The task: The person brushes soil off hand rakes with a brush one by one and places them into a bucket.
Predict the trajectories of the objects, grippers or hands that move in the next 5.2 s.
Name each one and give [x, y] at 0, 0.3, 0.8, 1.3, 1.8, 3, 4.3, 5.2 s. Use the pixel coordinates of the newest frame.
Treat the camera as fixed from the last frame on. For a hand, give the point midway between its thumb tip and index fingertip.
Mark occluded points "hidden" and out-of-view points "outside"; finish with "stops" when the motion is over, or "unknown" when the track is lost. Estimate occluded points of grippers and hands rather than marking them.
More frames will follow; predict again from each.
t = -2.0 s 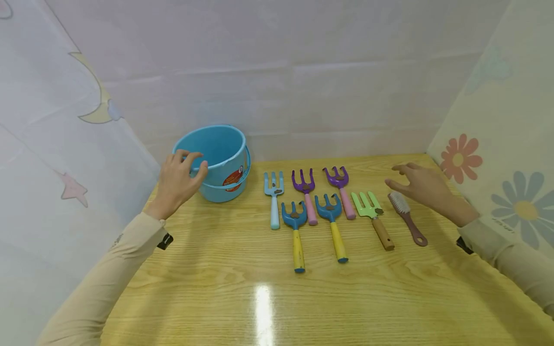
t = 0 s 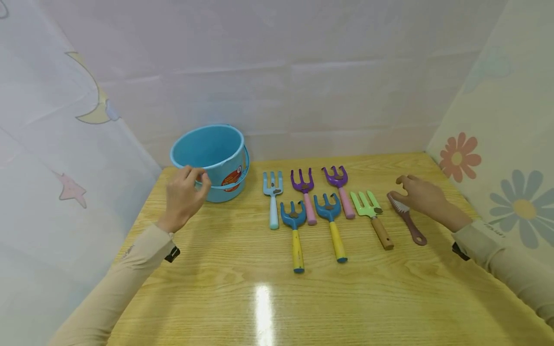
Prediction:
left hand: [209, 176] [215, 182] [224, 188] [233, 195] [241, 197] [254, 202] [271, 206] [277, 208]
right hand: [401, 190] [403, 191] [405, 195] [408, 205] [410, 215] [411, 220] stops

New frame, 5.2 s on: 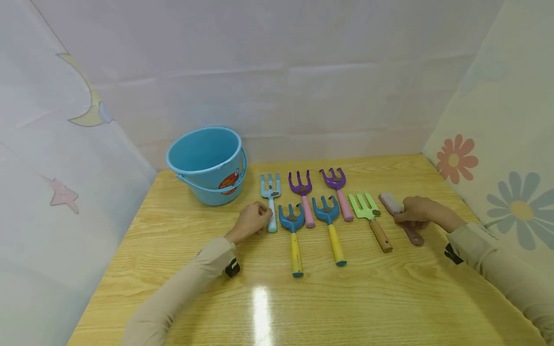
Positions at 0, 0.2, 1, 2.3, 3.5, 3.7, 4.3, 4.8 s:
brown scrub brush with white bristles: [401, 217] [399, 215] [400, 205] [396, 199] [394, 197] [393, 197] [390, 198] [388, 198]
right hand: [411, 223] [410, 221] [406, 206] [401, 197] [399, 198] [397, 197] [395, 198] [393, 196]

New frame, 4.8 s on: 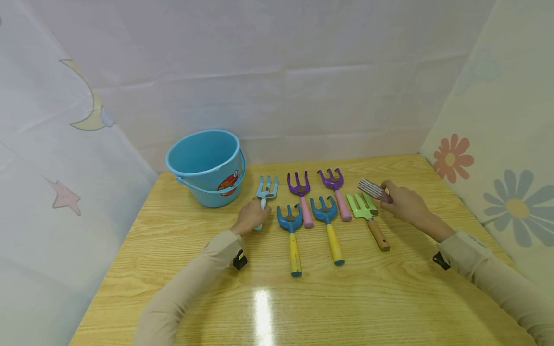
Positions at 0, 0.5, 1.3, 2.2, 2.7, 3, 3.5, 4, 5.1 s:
brown scrub brush with white bristles: [385, 197] [382, 195] [376, 192] [366, 191] [361, 190] [358, 189] [347, 188] [338, 189] [312, 192]
right hand: [389, 196] [386, 194] [381, 198] [372, 190] [368, 194] [364, 193] [352, 192] [347, 196] [321, 196]

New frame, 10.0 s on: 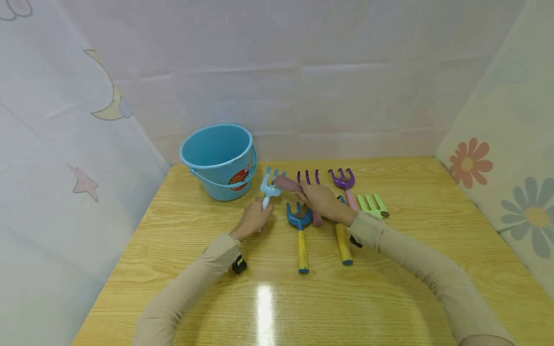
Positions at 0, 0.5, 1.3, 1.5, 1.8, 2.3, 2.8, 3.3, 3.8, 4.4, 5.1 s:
brown scrub brush with white bristles: [299, 189] [300, 189] [302, 190] [304, 190] [305, 191] [308, 192] [315, 194] [318, 194] stops
right hand: [303, 193] [304, 193] [307, 195] [308, 195] [311, 196] [314, 196] [323, 200] [327, 200] stops

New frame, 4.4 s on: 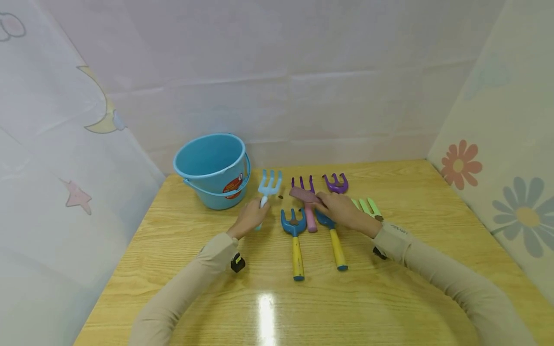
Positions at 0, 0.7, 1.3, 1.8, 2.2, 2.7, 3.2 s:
light blue hand rake: [265, 198] [266, 198] [268, 198] [267, 192] [264, 188] [259, 176] [242, 164]
left hand: [273, 207] [274, 208] [277, 210] [275, 205] [274, 199] [267, 187] [247, 175]

